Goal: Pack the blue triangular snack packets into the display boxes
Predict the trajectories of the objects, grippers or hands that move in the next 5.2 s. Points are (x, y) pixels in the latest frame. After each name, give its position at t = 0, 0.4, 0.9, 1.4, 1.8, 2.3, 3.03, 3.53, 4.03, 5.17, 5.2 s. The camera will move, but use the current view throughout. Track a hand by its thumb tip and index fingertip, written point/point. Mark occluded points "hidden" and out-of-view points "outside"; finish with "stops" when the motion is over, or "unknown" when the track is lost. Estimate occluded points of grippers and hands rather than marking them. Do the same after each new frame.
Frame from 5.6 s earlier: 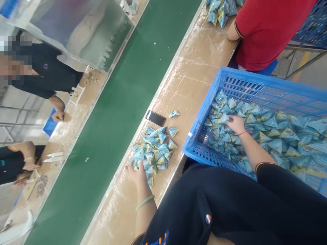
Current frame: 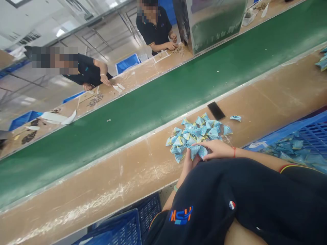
blue triangular snack packet: (202, 152) (216, 121) (201, 122) hidden hidden hidden hidden hidden hidden hidden hidden
blue triangular snack packet: (194, 151) (189, 149) (192, 151) (211, 125) (207, 121) hidden hidden hidden hidden hidden hidden
handful of blue snack packets: hidden hidden hidden hidden hidden hidden hidden (284, 156) (243, 158) (189, 157) (189, 157)
left hand: (189, 147)/(200, 145) (182, 145)/(189, 144) (190, 147)/(191, 144) (192, 142)/(197, 139) (188, 144)/(192, 142) (198, 143)/(202, 143) (202, 155)/(205, 155) (212, 151)/(215, 150) (239, 150)/(242, 152) (181, 150)/(193, 146) (180, 150)/(192, 147)
right hand: (203, 156)/(199, 148) (219, 126)/(215, 119) (202, 124)/(200, 115) (209, 132)/(204, 127) (206, 124)/(205, 117) (289, 136)/(288, 135) (261, 143)/(264, 138) (276, 155)/(285, 151) (241, 174)/(241, 150) (193, 132)/(192, 125) (192, 133)/(190, 126)

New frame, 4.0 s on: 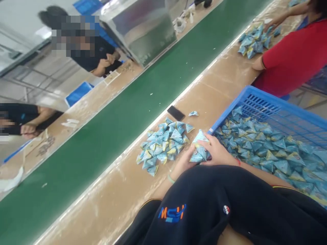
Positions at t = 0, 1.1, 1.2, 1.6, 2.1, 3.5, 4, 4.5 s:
handful of blue snack packets: (200, 149) (156, 167) (157, 167) hidden hidden (141, 181) hidden hidden
blue triangular snack packet: hidden hidden hidden (143, 169) (138, 155) hidden hidden hidden
blue triangular snack packet: hidden hidden hidden hidden hidden (143, 172) (129, 157) hidden
left hand: (194, 144)/(202, 143) (145, 164)/(159, 156) (145, 165)/(159, 156) unknown
right hand: (200, 164)/(196, 143) (152, 143)/(149, 136) (152, 144)/(148, 138) (142, 171)/(146, 163) (138, 160)/(137, 150) (141, 179)/(136, 172) (129, 165)/(129, 152) (177, 120)/(178, 112)

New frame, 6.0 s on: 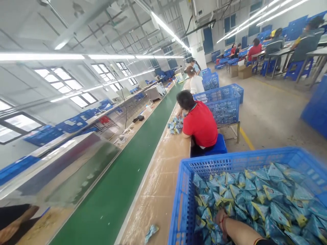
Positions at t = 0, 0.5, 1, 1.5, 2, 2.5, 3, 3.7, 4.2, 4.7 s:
handful of blue snack packets: hidden hidden (222, 190) outside hidden hidden hidden hidden hidden hidden

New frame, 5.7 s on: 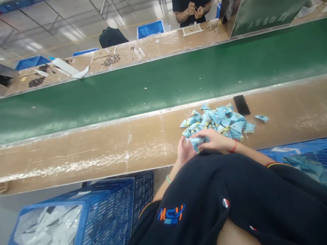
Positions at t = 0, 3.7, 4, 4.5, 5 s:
handful of blue snack packets: hidden (281, 151) (294, 169) (306, 174) (224, 163)
right hand: (197, 149)/(192, 140) (281, 151)/(283, 151) (302, 167)/(301, 167) (307, 181)/(316, 178) (240, 174)/(229, 164)

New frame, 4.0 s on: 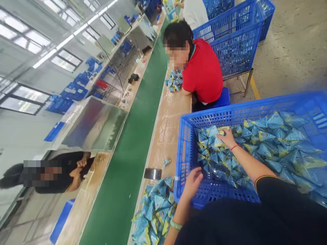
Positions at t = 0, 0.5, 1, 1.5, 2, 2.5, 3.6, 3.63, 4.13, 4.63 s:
handful of blue snack packets: (219, 139) (192, 189) outside outside outside outside outside outside outside outside
left hand: (204, 174)/(202, 168) (168, 193)/(185, 172) outside/(154, 239) outside outside outside outside outside outside unknown
right hand: (216, 135)/(219, 132) (196, 196)/(192, 191) outside outside outside outside outside outside outside outside

